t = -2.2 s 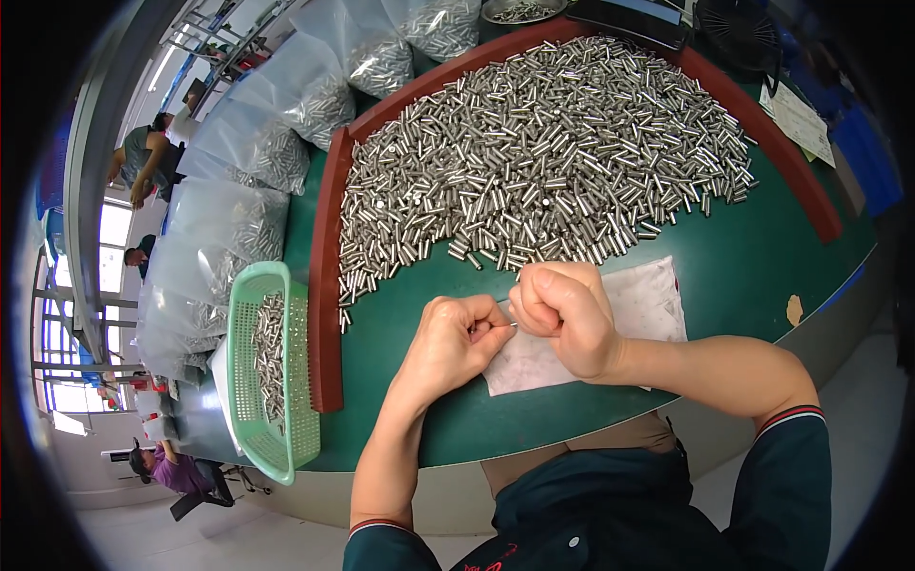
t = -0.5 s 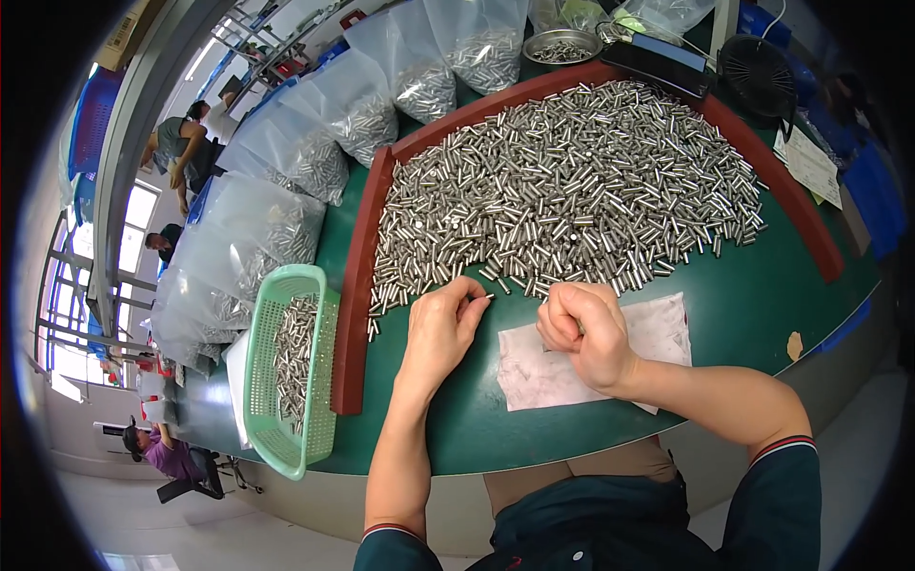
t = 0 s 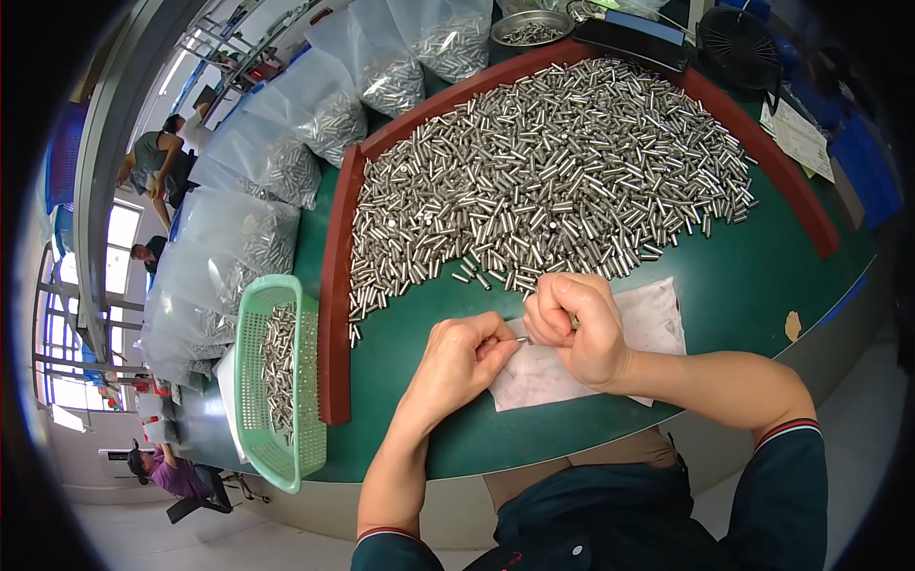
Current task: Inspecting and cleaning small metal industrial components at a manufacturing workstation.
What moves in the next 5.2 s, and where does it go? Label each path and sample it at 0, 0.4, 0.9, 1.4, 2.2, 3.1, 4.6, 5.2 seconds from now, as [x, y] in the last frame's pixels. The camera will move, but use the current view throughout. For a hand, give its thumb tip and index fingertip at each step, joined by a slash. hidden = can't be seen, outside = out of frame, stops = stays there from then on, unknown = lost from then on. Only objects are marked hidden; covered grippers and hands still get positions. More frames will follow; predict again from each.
left hand: [508, 345]/[498, 347] [509, 345]/[496, 347] [510, 347]/[498, 347] [510, 344]/[498, 344] [442, 279]/[439, 276] [508, 341]/[503, 341] [472, 283]/[467, 275] [519, 361]/[518, 344]

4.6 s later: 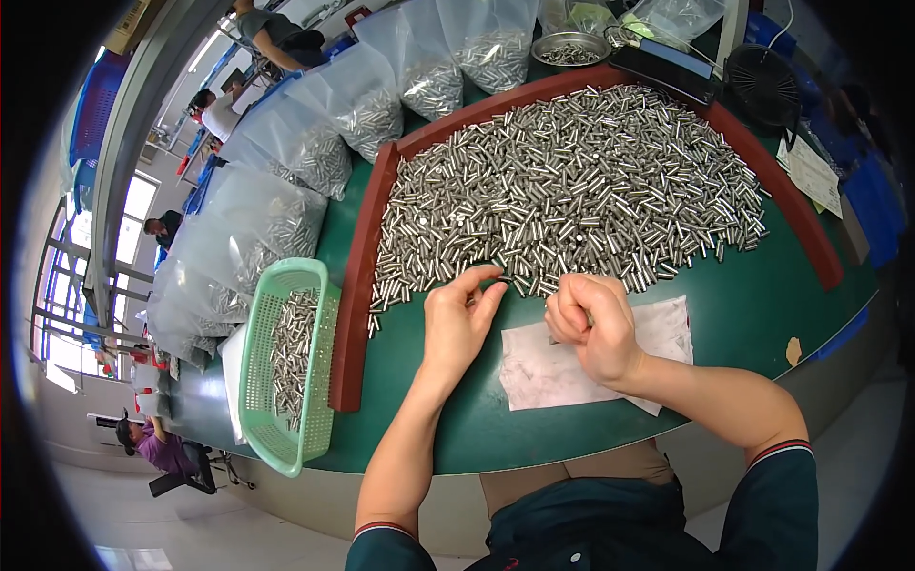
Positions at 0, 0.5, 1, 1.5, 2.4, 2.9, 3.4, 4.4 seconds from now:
left hand: [497, 286]/[494, 278] [537, 364]/[537, 348] [536, 348]/[524, 345] [533, 350]/[518, 347] [539, 347]/[528, 344] stops

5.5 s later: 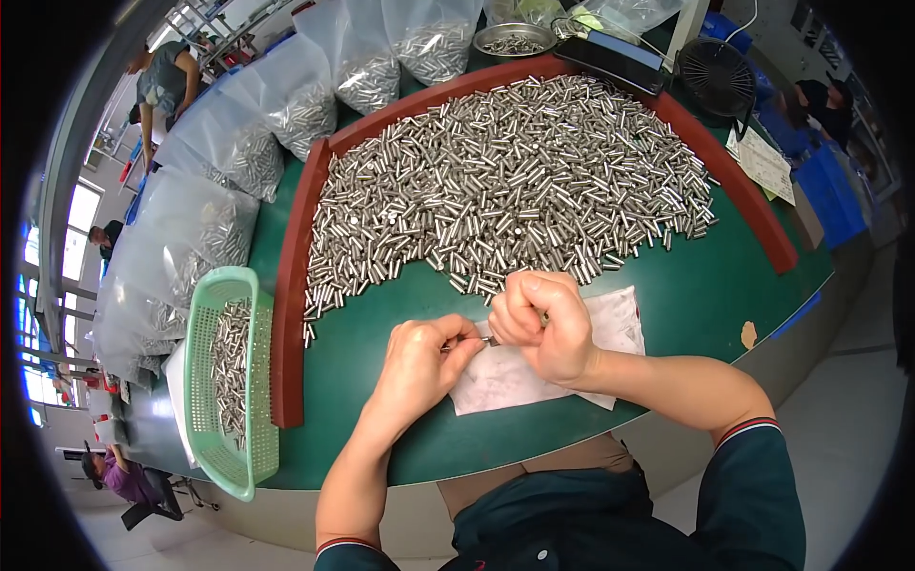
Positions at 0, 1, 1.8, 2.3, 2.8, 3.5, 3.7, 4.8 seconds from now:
small steel pin: [485, 340] [484, 342] [440, 309] hidden hidden hidden hidden hidden
small steel pin: hidden hidden hidden hidden [463, 306] [480, 345] stops
left hand: [473, 342]/[467, 339] [475, 347]/[465, 344] [429, 302]/[440, 306] [447, 282]/[426, 299] [448, 319]/[444, 312] [469, 352]/[462, 349] [469, 352]/[461, 349] [468, 344]/[454, 349]
right hand: [519, 281]/[536, 328] [517, 281]/[533, 328] [509, 289]/[528, 331] [508, 282]/[526, 326] [513, 280]/[531, 324] [517, 279]/[533, 325] [517, 278]/[533, 325] [502, 291]/[519, 338]

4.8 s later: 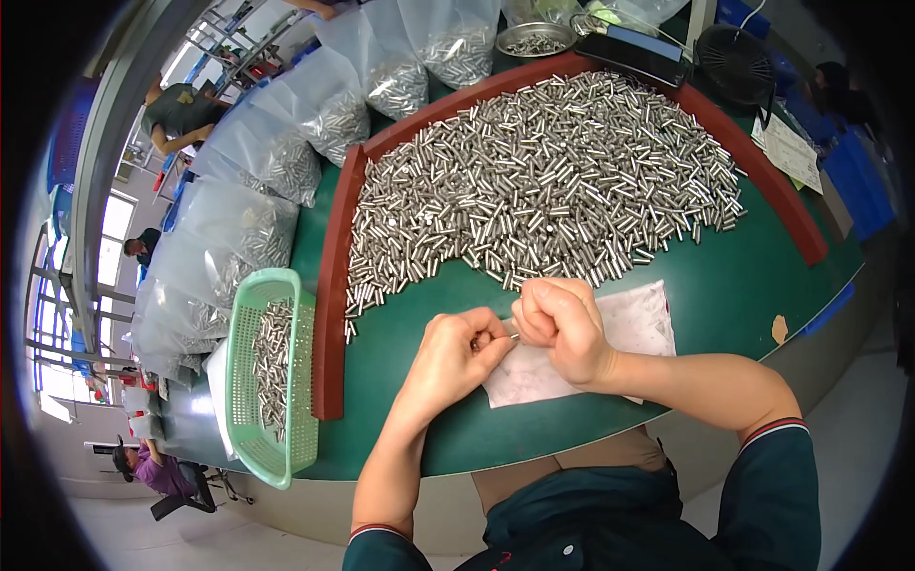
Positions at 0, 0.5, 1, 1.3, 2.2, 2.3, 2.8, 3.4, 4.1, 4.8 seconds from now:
small steel pin: [512, 337] [484, 297] hidden hidden hidden hidden hidden hidden hidden hidden
small steel pin: hidden hidden hidden hidden [512, 318] [519, 325] [523, 329] [522, 331] [488, 303] hidden
left hand: [502, 337]/[490, 342] [474, 295]/[493, 291] [239, 308]/[236, 302] [351, 269]/[342, 260] [501, 323]/[494, 317] [508, 330]/[501, 325] [509, 334]/[505, 329] [511, 336]/[506, 331] [481, 299]/[492, 296] [472, 261]/[456, 268]

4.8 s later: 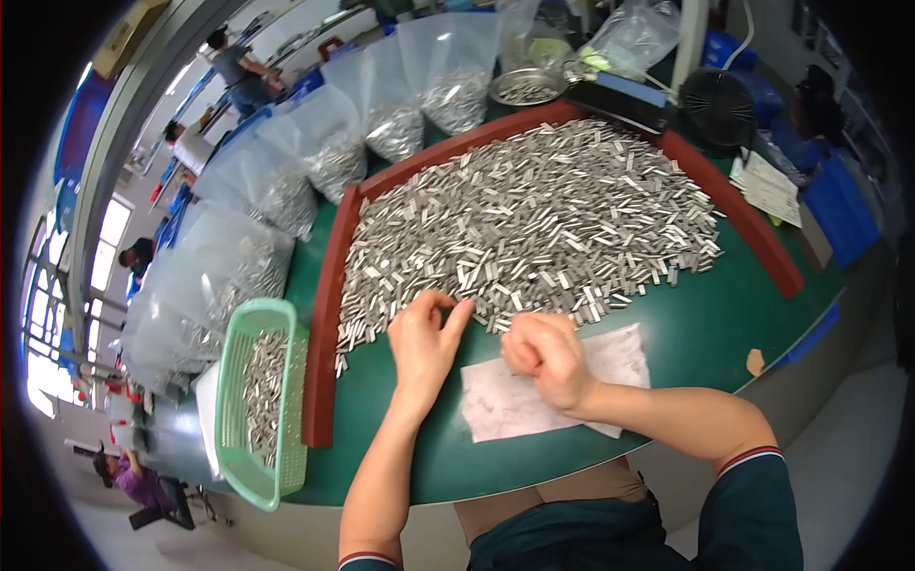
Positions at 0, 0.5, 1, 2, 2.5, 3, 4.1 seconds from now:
small steel pin: hidden [452, 313] [469, 335] [454, 331] hidden hidden hidden
left hand: [455, 307]/[440, 313] [443, 321]/[437, 323] [460, 334]/[470, 327] [447, 327]/[465, 322] [461, 327]/[454, 318] [470, 335]/[464, 325] [458, 325]/[460, 315]

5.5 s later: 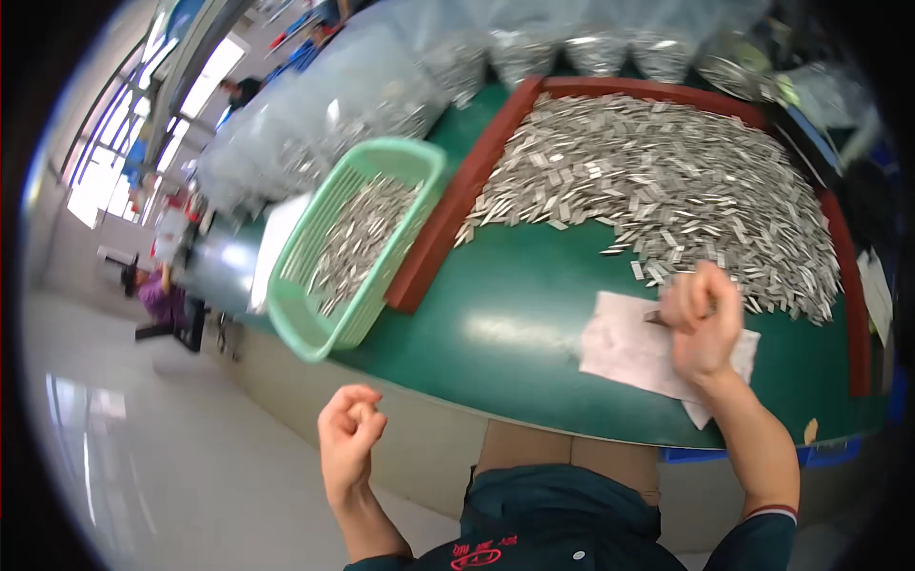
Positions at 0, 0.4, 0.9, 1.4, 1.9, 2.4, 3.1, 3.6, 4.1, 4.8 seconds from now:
small steel pin: hidden hidden hidden hidden [611, 257] [618, 252] [637, 322] [634, 322] [634, 321] hidden
left hand: [378, 411]/[371, 399] [374, 449]/[357, 443] [307, 331]/[292, 318] [598, 263]/[590, 256] [601, 261]/[598, 255] [609, 252]/[615, 251] [624, 321]/[623, 314] stops
right hand: [710, 268]/[702, 312] [719, 256]/[720, 300] [725, 268]/[716, 312] [702, 273]/[698, 316] [698, 275]/[696, 318] [699, 273]/[694, 320] [710, 277]/[703, 321] [705, 278]/[697, 322] [706, 278]/[697, 326] [684, 293]/[674, 328]

